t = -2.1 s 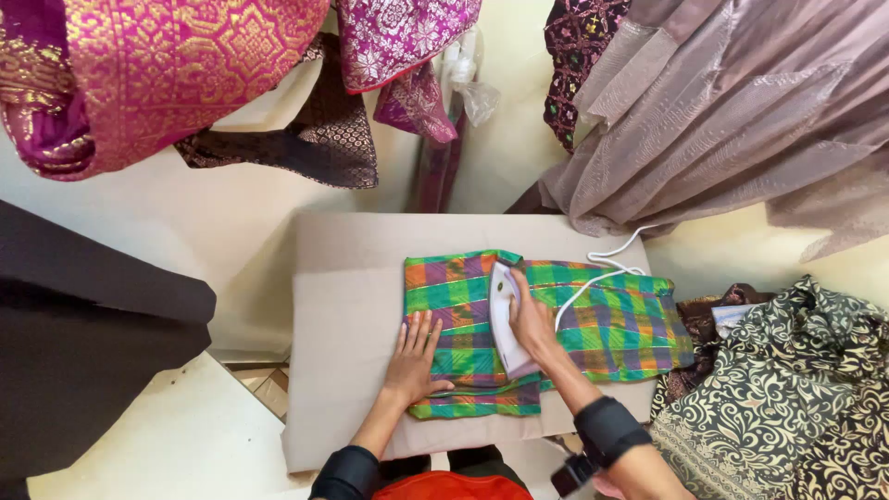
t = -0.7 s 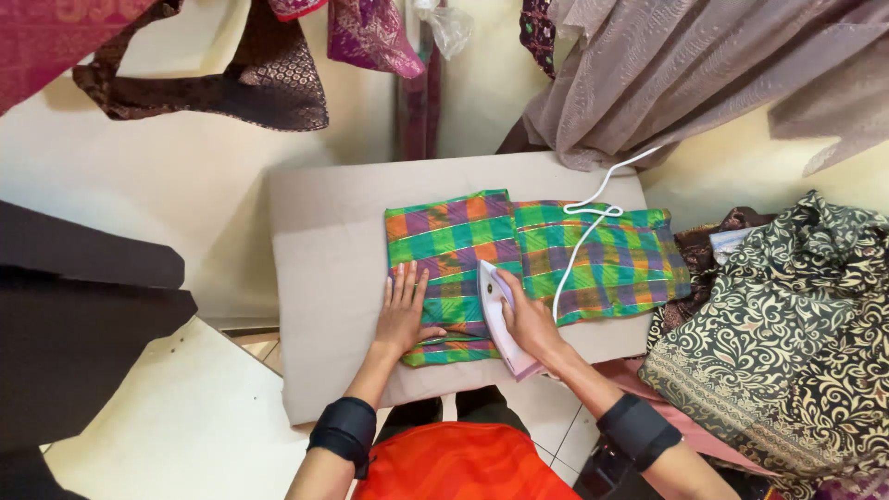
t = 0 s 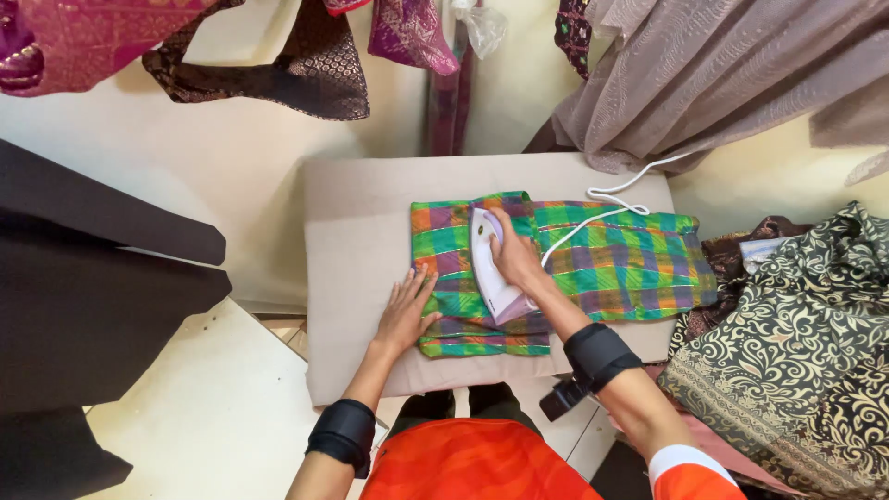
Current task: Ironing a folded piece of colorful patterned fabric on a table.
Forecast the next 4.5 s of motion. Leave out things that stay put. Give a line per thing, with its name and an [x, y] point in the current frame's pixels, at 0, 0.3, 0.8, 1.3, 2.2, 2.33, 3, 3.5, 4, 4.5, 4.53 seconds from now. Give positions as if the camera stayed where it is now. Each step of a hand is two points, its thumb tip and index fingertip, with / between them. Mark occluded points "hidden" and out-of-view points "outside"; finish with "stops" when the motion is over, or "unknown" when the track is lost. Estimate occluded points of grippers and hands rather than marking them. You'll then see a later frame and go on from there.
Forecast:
white and lilac iron: [495, 267] [494, 307] [481, 247] [476, 290] [465, 276] [458, 255] [461, 272] [459, 277] [449, 251] [464, 307] [464, 305]
left hand: [439, 316]/[434, 273] [437, 314]/[433, 271] [428, 306]/[433, 273] [422, 301]/[430, 274] [425, 309]/[418, 265] [425, 309]/[417, 265] [429, 312]/[414, 266] [428, 329]/[415, 269] stops
right hand: [492, 239]/[494, 207] [493, 285]/[494, 250] [476, 219]/[480, 187] [471, 269]/[474, 235] [461, 257]/[459, 223] [454, 232]/[453, 200] [454, 252]/[451, 219] [452, 255]/[449, 221] [438, 226]/[436, 193] [457, 284]/[451, 247] [456, 282]/[451, 246]

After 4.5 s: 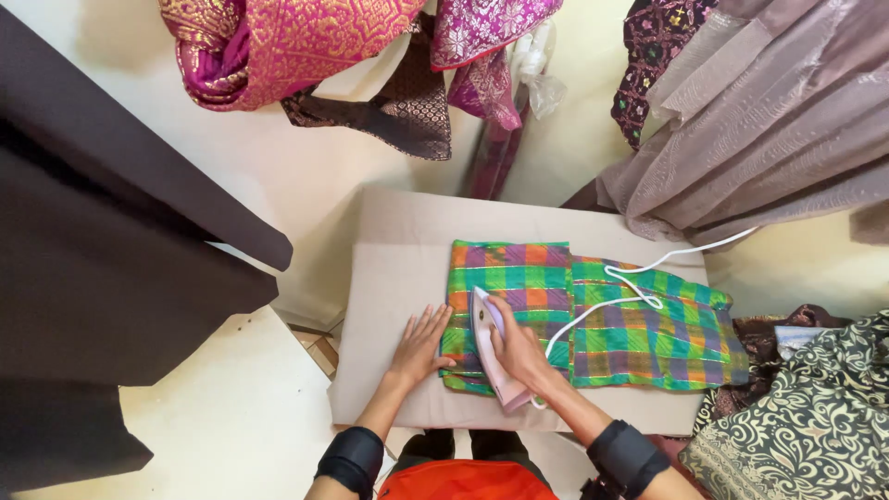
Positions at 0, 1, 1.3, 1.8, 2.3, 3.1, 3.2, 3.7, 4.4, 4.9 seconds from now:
white and lilac iron: [497, 351] [490, 348] [480, 289] [472, 338] [457, 329] [491, 343] [501, 358] [513, 309] [532, 290] [546, 307]
left hand: [452, 367]/[447, 307] [453, 365]/[447, 308] [452, 365]/[442, 310] [436, 352]/[433, 317] [417, 353]/[432, 316] [449, 344]/[441, 309] [461, 347]/[452, 310] [460, 355]/[448, 318] [456, 358]/[444, 320] [452, 362]/[442, 323]
right hand: [492, 326]/[492, 290] [485, 329]/[486, 293] [472, 260]/[476, 231] [472, 321]/[473, 284] [454, 318]/[455, 282] [492, 334]/[492, 297] [501, 347]/[498, 308] [513, 289]/[517, 254] [531, 262]/[540, 233] [545, 285]/[555, 254]

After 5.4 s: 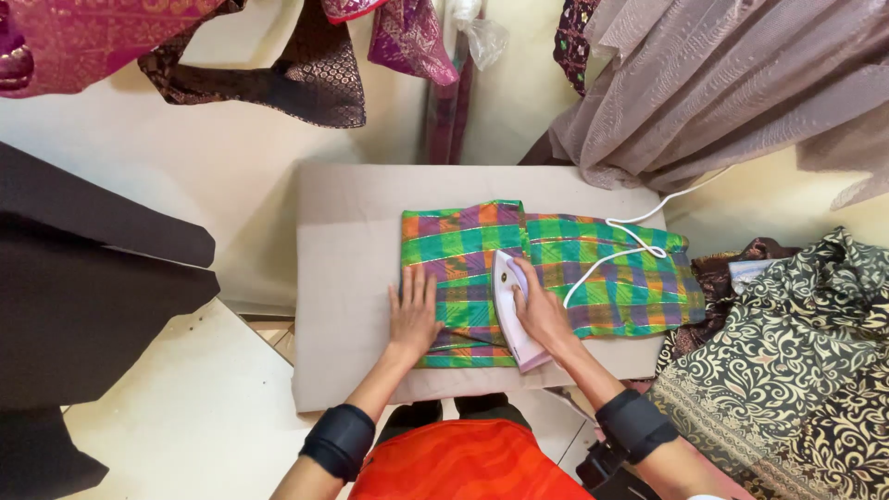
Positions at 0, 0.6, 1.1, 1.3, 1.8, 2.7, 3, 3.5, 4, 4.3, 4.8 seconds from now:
white and lilac iron: [515, 311] [519, 263] [517, 275] [514, 276] [516, 301] [510, 303] [502, 267] [506, 308] [501, 280] [500, 297] [472, 260]
left hand: [443, 327]/[431, 275] [450, 339]/[456, 278] [451, 337]/[457, 277] [452, 336]/[456, 277] [451, 339]/[455, 279] [449, 340]/[454, 281] [448, 340]/[449, 283] [441, 342]/[432, 287] stops
right hand: [514, 291]/[516, 257] [518, 238]/[526, 208] [516, 251]/[525, 220] [515, 253]/[524, 221] [516, 280]/[524, 249] [508, 282]/[513, 250] [498, 243]/[503, 211] [500, 288]/[500, 255] [497, 257]/[504, 226] [498, 276]/[501, 243] [473, 231]/[480, 199]

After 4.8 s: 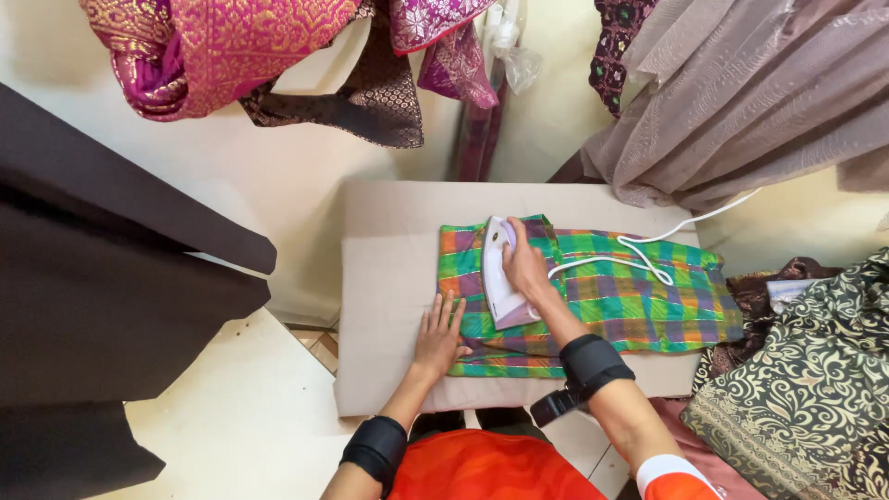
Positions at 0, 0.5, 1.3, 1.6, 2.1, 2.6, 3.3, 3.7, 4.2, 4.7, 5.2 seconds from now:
white and lilac iron: [504, 274] [504, 321] [502, 314] [497, 268] [505, 324] [490, 295] [467, 290] [483, 340] [561, 273] [639, 249] [625, 173]
left hand: [470, 355]/[462, 299] [473, 356]/[464, 300] [473, 354]/[464, 300] [472, 353]/[463, 298] [470, 349]/[467, 298] [452, 346]/[447, 300] [437, 351]/[437, 307] [432, 337]/[427, 302] [460, 351]/[460, 301] [486, 314]/[468, 284] [480, 310]/[459, 281]
right hand: [505, 246]/[512, 215] [504, 303]/[506, 270] [501, 291]/[504, 258] [496, 240]/[500, 210] [506, 304]/[507, 269] [488, 269]/[492, 237] [464, 264]/[468, 231] [482, 331]/[475, 295] [556, 248]/[564, 216] [643, 242]/[661, 224] [620, 176]/[640, 156]

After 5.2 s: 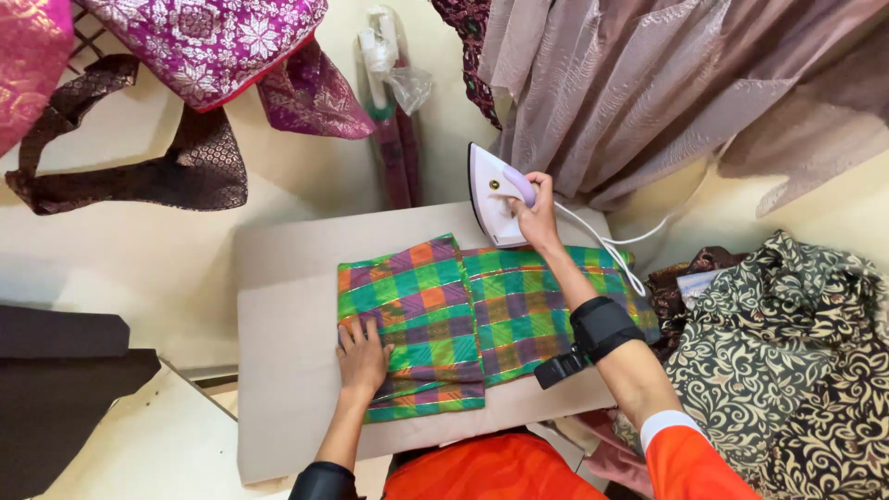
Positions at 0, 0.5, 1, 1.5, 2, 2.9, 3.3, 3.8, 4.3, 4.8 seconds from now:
white and lilac iron: [503, 199] [527, 200] [548, 218] stops
green plaid fabric: [483, 319] [483, 319] [483, 319] [483, 319] [486, 326] [386, 341] [385, 342] [427, 329] [444, 335] [451, 333]
left hand: [392, 347]/[369, 319] [391, 348]/[365, 321] [390, 346]/[367, 322] [366, 332]/[338, 323] [367, 331]/[336, 322] [253, 369]/[225, 353] [271, 337]/[231, 317] [420, 306]/[399, 270] [424, 336]/[406, 314] [424, 354]/[405, 314]
right hand: [512, 198]/[527, 176] [536, 208]/[552, 190] [556, 232]/[567, 222] [568, 276]/[585, 252] [455, 339]/[460, 303] [336, 359]/[341, 320] [354, 344]/[360, 312] [450, 298]/[429, 292] [472, 312]/[462, 307] [473, 314]/[495, 278]

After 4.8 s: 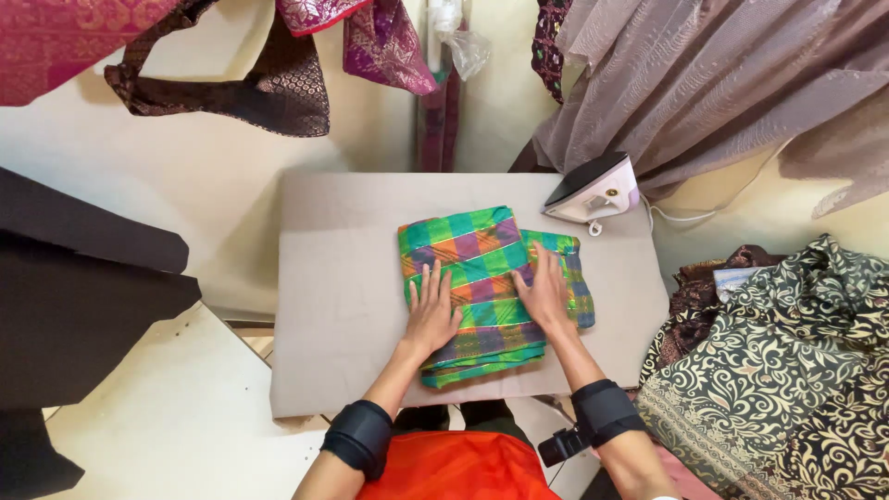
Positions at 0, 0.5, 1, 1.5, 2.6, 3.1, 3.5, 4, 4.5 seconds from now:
white and lilac iron: [594, 190] [594, 190] [594, 190] [588, 189] [504, 264] [509, 323] [505, 272] [492, 311] [485, 296]
left hand: [460, 310]/[445, 270] [464, 305]/[443, 270] [463, 305]/[442, 271] [460, 303]/[439, 270] [466, 358]/[430, 291] [461, 361]/[433, 294] [453, 339]/[434, 295] [453, 343]/[425, 292] [450, 353]/[426, 296]
right hand: [513, 277]/[538, 243] [468, 277]/[476, 244] [583, 231]/[621, 210] [598, 196]/[613, 192] [498, 227]/[509, 199] [507, 300]/[515, 267] [498, 238]/[509, 211] [484, 288]/[492, 257] [479, 267]/[487, 237]

